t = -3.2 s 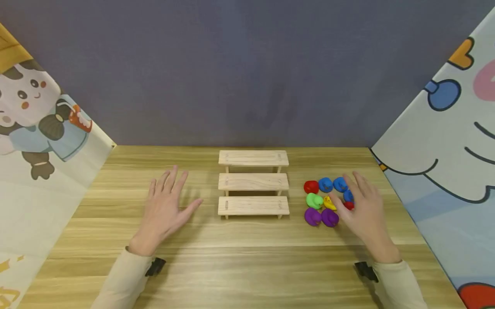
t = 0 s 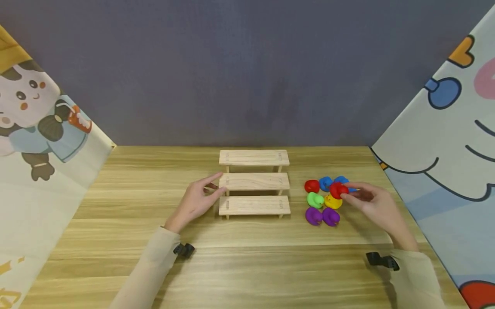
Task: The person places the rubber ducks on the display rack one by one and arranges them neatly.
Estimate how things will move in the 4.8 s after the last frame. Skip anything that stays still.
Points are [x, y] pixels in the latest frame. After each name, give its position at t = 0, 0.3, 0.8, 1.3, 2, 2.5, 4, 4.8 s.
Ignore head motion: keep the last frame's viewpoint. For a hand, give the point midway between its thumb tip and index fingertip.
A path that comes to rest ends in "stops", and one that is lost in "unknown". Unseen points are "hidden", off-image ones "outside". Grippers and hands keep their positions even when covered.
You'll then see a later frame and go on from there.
red rubber duck: [338, 191] [331, 185] [312, 179] [290, 173] [270, 165] [259, 159] [238, 155] [239, 155]
right hand: [347, 192] [339, 186] [321, 179] [298, 174] [278, 166] [266, 159] [238, 152] [249, 152]

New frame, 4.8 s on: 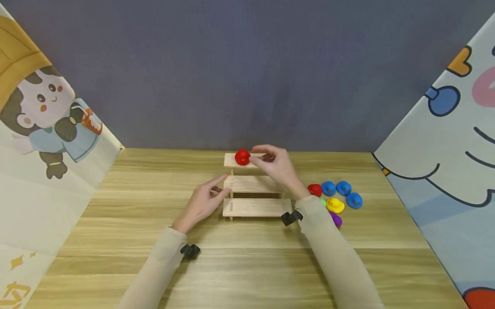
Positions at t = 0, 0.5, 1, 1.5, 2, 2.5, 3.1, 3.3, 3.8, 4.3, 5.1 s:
blue rubber duck: [354, 200] [354, 200] [354, 200] [354, 200] [354, 200] [354, 200] [354, 200] [354, 200] [354, 198] [354, 190] [339, 178]
right hand: [252, 155] [278, 161] [306, 171] [338, 177] [356, 183] [361, 189] [358, 197] [358, 197] [360, 195] [361, 187] [347, 176]

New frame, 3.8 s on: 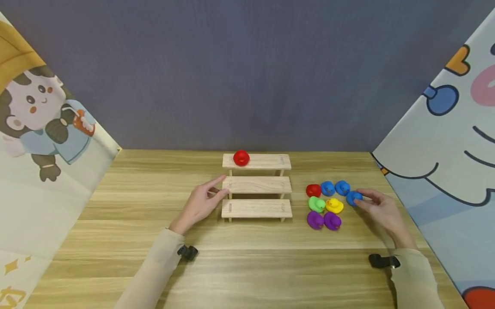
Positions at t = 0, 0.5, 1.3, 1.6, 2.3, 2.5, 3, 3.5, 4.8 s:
blue rubber duck: [353, 198] [354, 190] [338, 178] [333, 173] [316, 167] [310, 165] [297, 161] [284, 159] [260, 158]
right hand: [359, 195] [360, 187] [346, 177] [340, 172] [322, 165] [317, 164] [305, 161] [290, 156] [263, 156]

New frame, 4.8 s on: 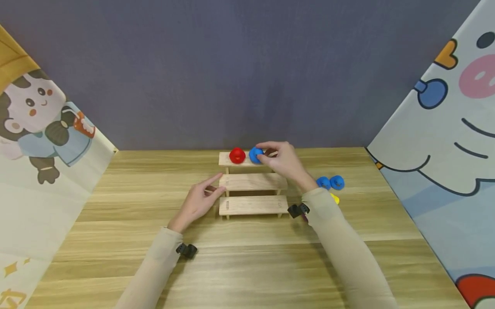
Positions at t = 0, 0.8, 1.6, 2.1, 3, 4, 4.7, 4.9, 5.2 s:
right hand: [258, 153] [255, 153] [275, 151] [301, 158] [345, 171] [343, 180] [344, 179] [346, 177] [347, 174]

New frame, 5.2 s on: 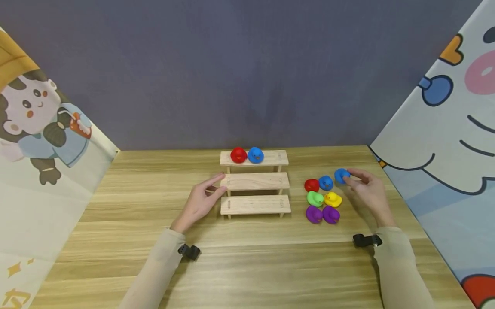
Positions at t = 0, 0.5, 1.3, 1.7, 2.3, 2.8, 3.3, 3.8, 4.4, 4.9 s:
blue rubber duck: [342, 176] [336, 172] [317, 166] [307, 162] [295, 157] [288, 155] [279, 154] [274, 155] stops
right hand: [350, 173] [344, 170] [324, 164] [314, 159] [302, 154] [294, 151] [283, 152] [278, 152] stops

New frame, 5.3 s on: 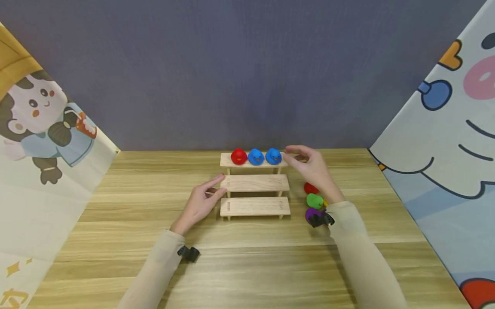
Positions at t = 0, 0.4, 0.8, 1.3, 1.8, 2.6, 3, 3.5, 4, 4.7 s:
purple rubber duck: [330, 216] [330, 216] [330, 216] [330, 216] [330, 216] [330, 218] [329, 216] [330, 214] [328, 208] [317, 198]
right hand: [287, 153] [302, 161] [316, 174] [327, 193] [336, 209] [336, 217] [336, 217] [338, 214] [336, 209] [325, 199]

